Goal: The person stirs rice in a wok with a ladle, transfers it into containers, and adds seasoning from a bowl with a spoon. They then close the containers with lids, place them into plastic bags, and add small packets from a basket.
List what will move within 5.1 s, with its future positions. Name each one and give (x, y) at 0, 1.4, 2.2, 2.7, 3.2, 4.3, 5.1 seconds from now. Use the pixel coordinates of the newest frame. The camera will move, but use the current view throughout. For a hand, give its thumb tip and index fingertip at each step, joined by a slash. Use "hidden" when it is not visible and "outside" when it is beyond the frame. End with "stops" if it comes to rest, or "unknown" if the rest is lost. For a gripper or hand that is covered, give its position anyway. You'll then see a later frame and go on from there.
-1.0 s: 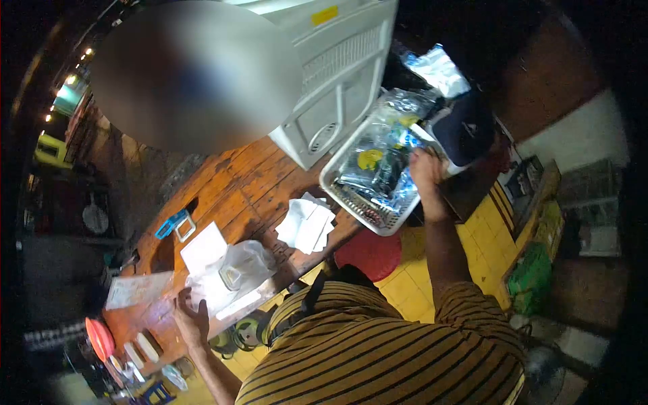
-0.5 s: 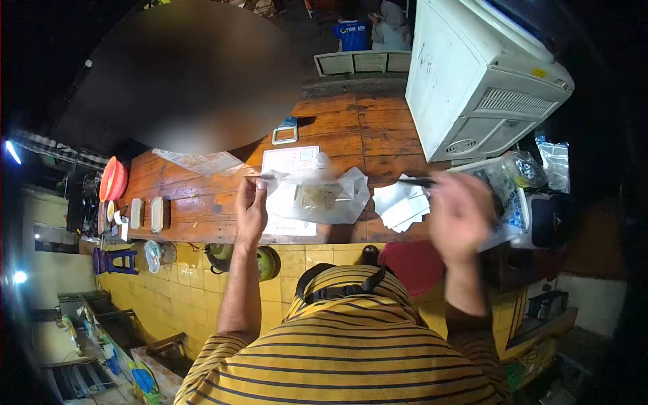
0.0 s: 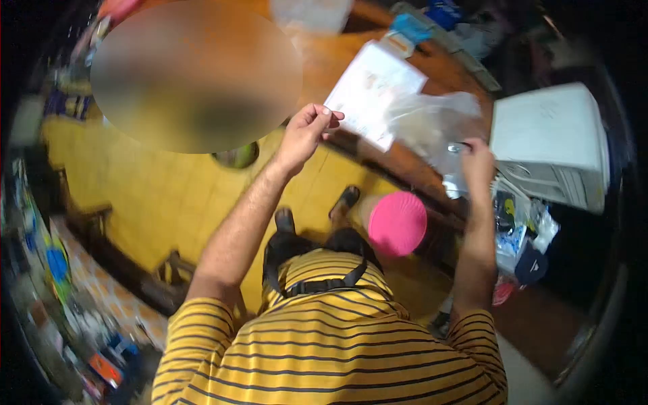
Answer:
translucent plastic bag with food container: (433, 130) hidden (450, 151) (449, 131) (442, 117) (130, 31) outside
black plastic spoon: hidden hidden (446, 162) (446, 146) hidden hidden hidden
small clear packet of crackers: hidden hidden (448, 223) (490, 175) (437, 113) (136, 30) outside
left hand: (328, 114)/(332, 121) (286, 273)/(275, 266) (411, 192)/(389, 162) (435, 109)/(430, 111) (426, 85)/(430, 88) (102, 67)/(110, 60) (176, 231)/(182, 237)
right hand: (465, 144)/(468, 138) (423, 181)/(421, 183) (442, 237)/(453, 219) (498, 187)/(498, 165) (450, 129)/(448, 122) unknown

